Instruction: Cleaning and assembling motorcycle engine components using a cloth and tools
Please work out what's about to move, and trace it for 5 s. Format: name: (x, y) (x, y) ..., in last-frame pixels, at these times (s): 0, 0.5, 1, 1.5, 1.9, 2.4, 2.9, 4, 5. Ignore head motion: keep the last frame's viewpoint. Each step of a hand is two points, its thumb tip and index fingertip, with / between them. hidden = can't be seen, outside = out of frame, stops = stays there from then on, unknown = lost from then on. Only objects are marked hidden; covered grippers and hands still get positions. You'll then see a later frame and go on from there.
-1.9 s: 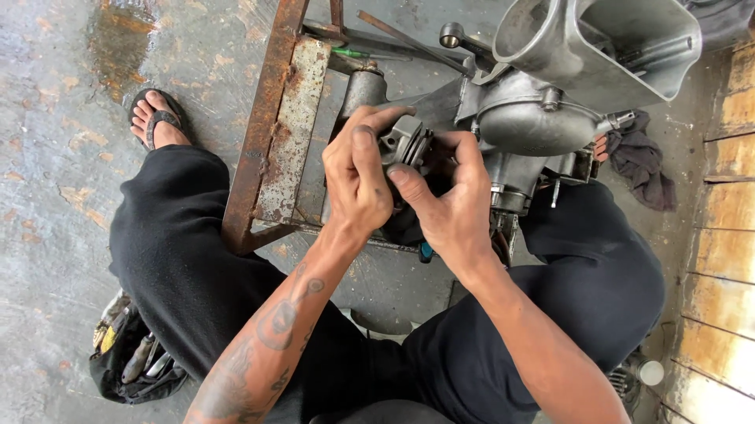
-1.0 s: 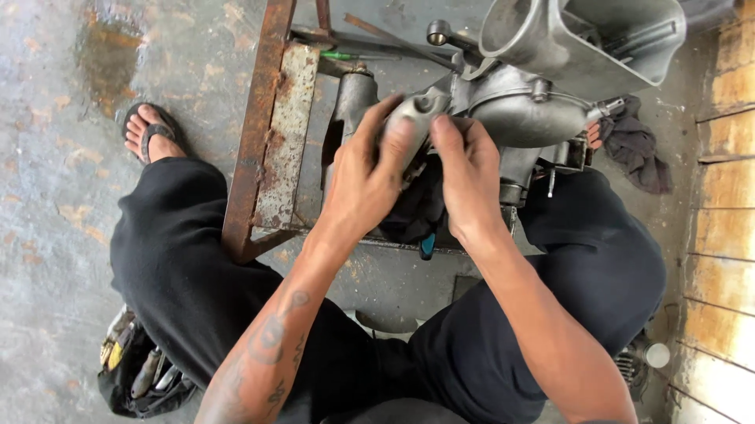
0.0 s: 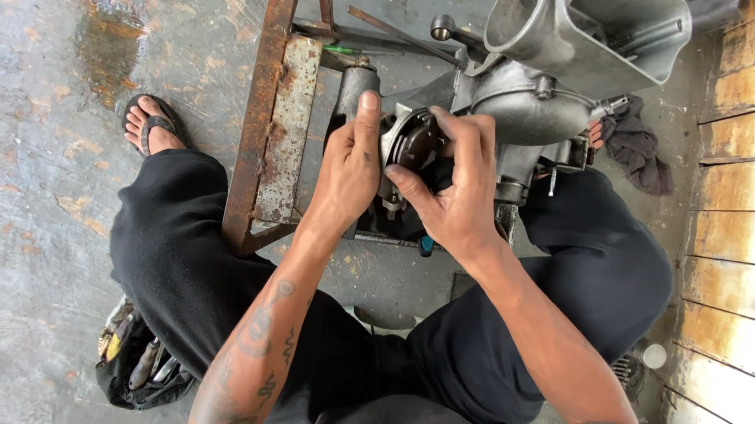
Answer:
metal gear selector housing with round pulley: (405, 151) (401, 142) (400, 152) (376, 135) (368, 129) (382, 139) (382, 145) (374, 144) (375, 135)
black cloth rag: (403, 220) (403, 220) (403, 220) (403, 220) (403, 220) (403, 220) (403, 220) (428, 187) (393, 181)
left hand: (374, 105)/(401, 148) (381, 109)/(391, 126) (374, 103)/(406, 125) (349, 81)/(382, 90) (314, 77)/(378, 78) (338, 81)/(386, 96) (323, 80)/(384, 107) (338, 91)/(379, 110) (364, 99)/(367, 109)
right hand: (388, 169)/(433, 111) (384, 165)/(417, 114) (382, 179)/(427, 128) (415, 151)/(416, 110) (415, 155)/(410, 136) (384, 186)/(422, 111) (380, 191)/(418, 116) (458, 170)/(459, 176) (416, 160)/(399, 138)

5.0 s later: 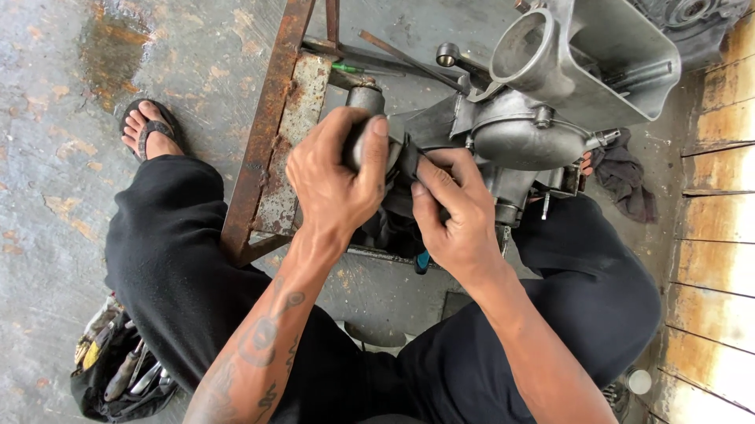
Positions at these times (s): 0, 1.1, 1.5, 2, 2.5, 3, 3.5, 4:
metal gear selector housing with round pulley: (383, 153) (366, 129) (381, 146) (379, 147) (369, 147) (368, 131) (345, 128) (327, 115)
black cloth rag: (405, 200) (398, 212) (399, 206) (407, 211) (390, 207) (379, 199) (370, 216) (347, 226)
left hand: (376, 119)/(377, 128) (338, 97)/(358, 130) (362, 118)/(363, 131) (351, 102)/(378, 137) (333, 122)/(357, 123) (303, 86)/(351, 92) (296, 110)/(322, 114) (265, 111)/(317, 104)
right hand: (420, 179)/(405, 157) (416, 185)/(412, 179) (406, 186)/(395, 175) (396, 208)/(392, 202) (399, 191)/(392, 183) (396, 195)/(383, 177) (380, 214)/(364, 212) (362, 230)/(352, 221)

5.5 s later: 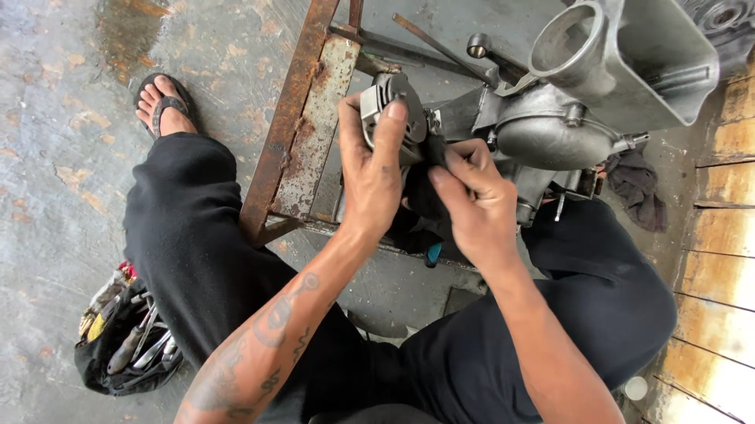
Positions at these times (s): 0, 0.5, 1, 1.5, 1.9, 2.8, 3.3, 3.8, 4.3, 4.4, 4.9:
metal gear selector housing with round pulley: (399, 118) (390, 111) (406, 123) (387, 115) (384, 108) (378, 109) (396, 116) (402, 109) (376, 109) (376, 110) (385, 116)
black cloth rag: (425, 194) (424, 192) (427, 198) (442, 191) (426, 191) (419, 185) (418, 191) (410, 207) (421, 194) stops
left hand: (393, 113)/(386, 101) (352, 75)/(391, 79) (406, 117)/(394, 108) (335, 82)/(385, 74) (337, 89)/(386, 82) (332, 83)/(381, 81) (342, 85)/(401, 100) (348, 86)/(408, 85) (330, 86)/(382, 87) (334, 88)/(375, 91) (345, 87)/(374, 100)
right hand: (435, 172)/(430, 164) (434, 178)/(435, 166) (443, 171)/(432, 156) (480, 165)/(480, 158) (441, 168)/(454, 151) (434, 170)/(431, 149) (430, 176)/(418, 163) (428, 183)/(414, 177) (448, 170)/(455, 154) (449, 171)/(461, 156) (454, 168)/(464, 154)

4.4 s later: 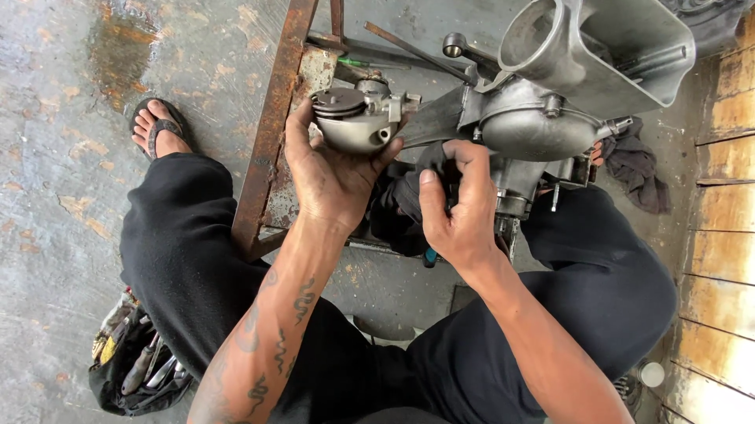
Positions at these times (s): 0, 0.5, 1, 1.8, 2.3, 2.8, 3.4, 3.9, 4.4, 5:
metal gear selector housing with round pulley: (354, 120) (362, 125) (360, 132) (376, 137) (353, 159) (333, 159) (352, 164) (346, 162) (352, 165) (366, 163)
black cloth rag: (403, 198) (407, 198) (414, 205) (410, 220) (409, 235) (385, 205) (400, 225) (392, 225) (388, 232) (408, 225)
left hand: (309, 102)/(352, 101) (319, 101)/(351, 110) (320, 98)/(357, 97) (304, 88)/(374, 92) (295, 91)/(348, 116) (268, 102)/(319, 120) (298, 101)/(354, 125) (289, 96)/(346, 125) (305, 111)/(359, 133) (299, 104)/(363, 130)
right hand: (430, 174)/(441, 158) (434, 171)/(442, 157) (447, 163)/(454, 151) (425, 183)/(432, 185) (400, 221)/(396, 217) (385, 207)/(365, 189) (413, 208)/(391, 195) (402, 210)/(374, 197) (395, 214)/(371, 193) (425, 199)/(400, 196)

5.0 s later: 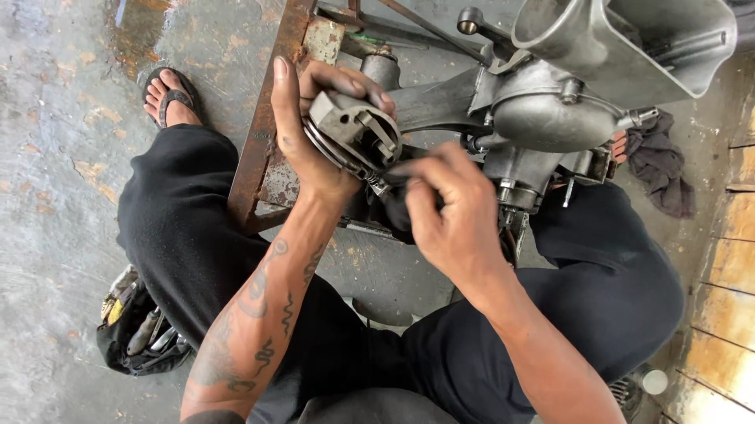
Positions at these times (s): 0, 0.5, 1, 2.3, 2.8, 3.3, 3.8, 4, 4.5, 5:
metal gear selector housing with round pulley: (354, 135) (330, 134) (279, 138) (379, 158) (362, 146) (340, 131) (373, 155) (379, 157) (376, 159) (384, 167)
black cloth rag: (400, 206) (387, 209) (385, 196) (410, 198) (400, 198) (404, 193) (382, 221) stops
left hand: (283, 67)/(352, 100) (255, 59)/(330, 96) (200, 47)/(278, 81) (346, 74)/(405, 127) (299, 52)/(379, 109) (283, 59)/(323, 86) (317, 70)/(380, 115) (326, 71)/(390, 120) (331, 72)/(393, 124) (343, 90)/(391, 126)
right hand: (419, 179)/(393, 175) (397, 181)/(374, 173) (413, 181)/(393, 179) (428, 179)/(421, 165) (405, 193)/(388, 186) (440, 180)/(421, 179) (395, 169)/(392, 131) (401, 173)/(392, 164) (400, 175)/(392, 182) (399, 173)/(398, 194)

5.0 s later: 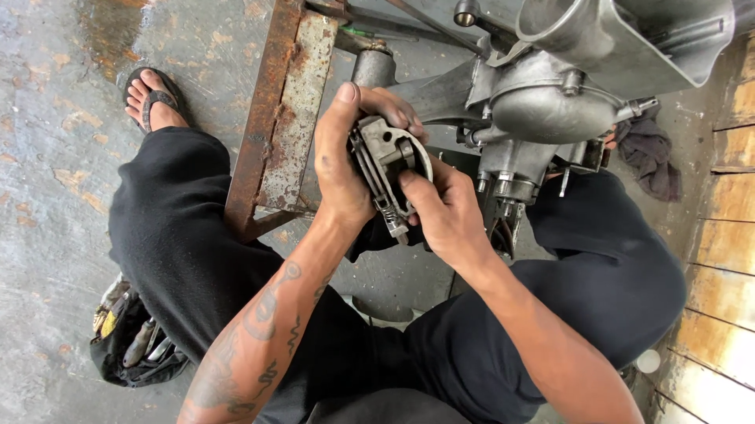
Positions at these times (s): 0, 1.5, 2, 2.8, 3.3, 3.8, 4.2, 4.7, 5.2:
metal gear selector housing with round pulley: (390, 168) (434, 148) (425, 130) (410, 151) (408, 154) (416, 147) (402, 153) (410, 155) (404, 154)
left hand: (350, 92)/(399, 128) (408, 107)/(434, 89) (433, 116)/(419, 51) (358, 75)/(412, 114) (379, 80)/(374, 141) (384, 80)/(421, 102) (361, 66)/(357, 139) (389, 85)/(392, 125) (363, 74)/(385, 94)
right hand: (404, 173)/(403, 195) (444, 165)/(435, 201) (436, 136)/(425, 143) (424, 162)/(431, 136) (419, 160)/(426, 132) (444, 150)/(436, 131) (430, 159)/(427, 131) (438, 152)/(423, 135) (432, 159)/(429, 136)

